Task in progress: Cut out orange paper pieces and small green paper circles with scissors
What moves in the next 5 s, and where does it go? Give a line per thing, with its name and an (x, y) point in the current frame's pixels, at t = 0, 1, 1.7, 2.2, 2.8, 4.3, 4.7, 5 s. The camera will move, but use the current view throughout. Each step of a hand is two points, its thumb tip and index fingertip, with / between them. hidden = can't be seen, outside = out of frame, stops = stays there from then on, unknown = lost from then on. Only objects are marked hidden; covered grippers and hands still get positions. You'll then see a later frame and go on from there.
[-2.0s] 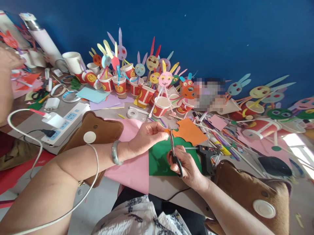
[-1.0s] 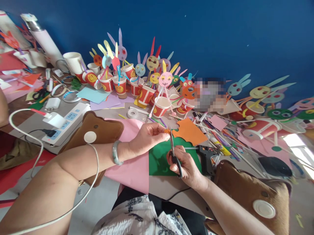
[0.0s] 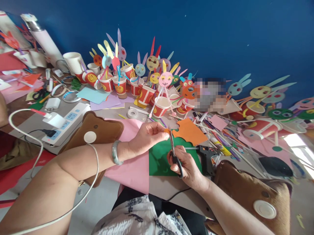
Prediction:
left hand: (170, 134)/(164, 135) (171, 133)/(166, 134) (170, 135)/(166, 135) (171, 136)/(166, 137) (170, 135)/(165, 136) (164, 127)/(163, 134) (171, 133)/(165, 134) (169, 132)/(164, 134)

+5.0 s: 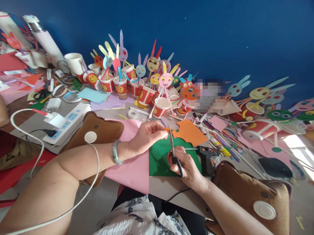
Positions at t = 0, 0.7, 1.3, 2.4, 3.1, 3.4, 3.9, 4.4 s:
black-handled scissors: (174, 153) (174, 152) (174, 153) (174, 153) (175, 152) (175, 153) (177, 152) (193, 144)
small orange paper piece: (167, 130) (167, 132) (168, 134) (168, 134) (168, 133) (168, 133) (167, 132) (165, 120)
left hand: (169, 133)/(164, 134) (170, 136)/(166, 138) (170, 138)/(165, 139) (170, 138)/(164, 139) (168, 136)/(164, 136) (167, 136)/(164, 136) (167, 134)/(163, 135) (166, 122)/(162, 126)
right hand: (174, 168)/(173, 166) (174, 168)/(173, 167) (174, 170)/(174, 167) (174, 168)/(173, 166) (174, 168)/(174, 166) (174, 169)/(174, 167) (176, 166)/(176, 166) (180, 152)/(179, 156)

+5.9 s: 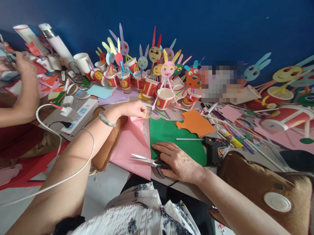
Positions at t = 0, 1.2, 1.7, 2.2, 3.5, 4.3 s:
black-handled scissors: (153, 163) (152, 164) (152, 165) (189, 146) (207, 132) (206, 134)
orange paper sheet with cut edges: (196, 123) (196, 123) (196, 123) (196, 123) (188, 108) (187, 115)
left hand: (145, 117)/(141, 118) (140, 120)/(138, 120) (150, 113)/(148, 115) (150, 125)/(150, 126) (172, 114)/(172, 117) (187, 136)/(180, 135)
right hand: (158, 168)/(160, 163) (158, 169)/(161, 164) (158, 169)/(160, 163) (177, 156)/(178, 154) (185, 135)/(187, 140) (185, 137)/(190, 141)

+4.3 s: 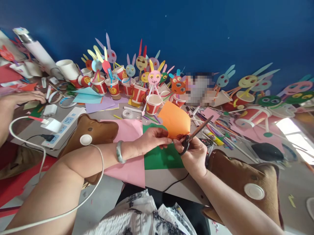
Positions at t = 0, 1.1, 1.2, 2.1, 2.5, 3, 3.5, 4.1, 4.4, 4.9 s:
black-handled scissors: (192, 136) (171, 141) (171, 141) (198, 139) (193, 143) (169, 141) (171, 144) stops
orange paper sheet with cut edges: (174, 119) (159, 110) (161, 109) (171, 129) (174, 128) (161, 112) (165, 112) (166, 113) (169, 111) (168, 109)
left hand: (176, 140)/(169, 139) (165, 117)/(162, 121) (168, 120)/(164, 125) (174, 141)/(166, 141) (171, 134)/(166, 134) (162, 115)/(155, 116) (167, 127)/(159, 126) stops
right hand: (174, 141)/(179, 144) (160, 153)/(168, 152) (160, 152)/(168, 151) (174, 139)/(181, 148) (170, 144)/(176, 150) (159, 152)/(167, 153) (166, 155)/(168, 154) (168, 155)/(169, 156) stops

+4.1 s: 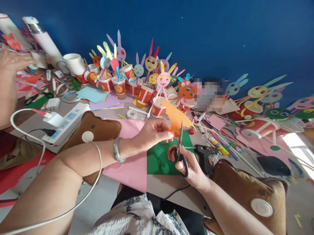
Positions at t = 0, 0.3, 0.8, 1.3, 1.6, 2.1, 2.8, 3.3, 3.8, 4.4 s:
left hand: (176, 135)/(166, 132) (176, 135)/(165, 133) (176, 134)/(167, 132) (179, 135)/(173, 135) (178, 135)/(171, 135) (177, 134)/(171, 135) (177, 134)/(172, 134) (176, 133)/(171, 133) (174, 136)/(168, 136) (174, 138)/(169, 136)

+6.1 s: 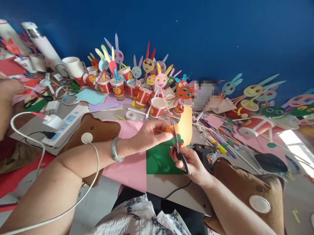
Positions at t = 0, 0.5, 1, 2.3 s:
orange paper sheet with cut edges: (185, 125) (191, 128) (210, 141) (198, 141)

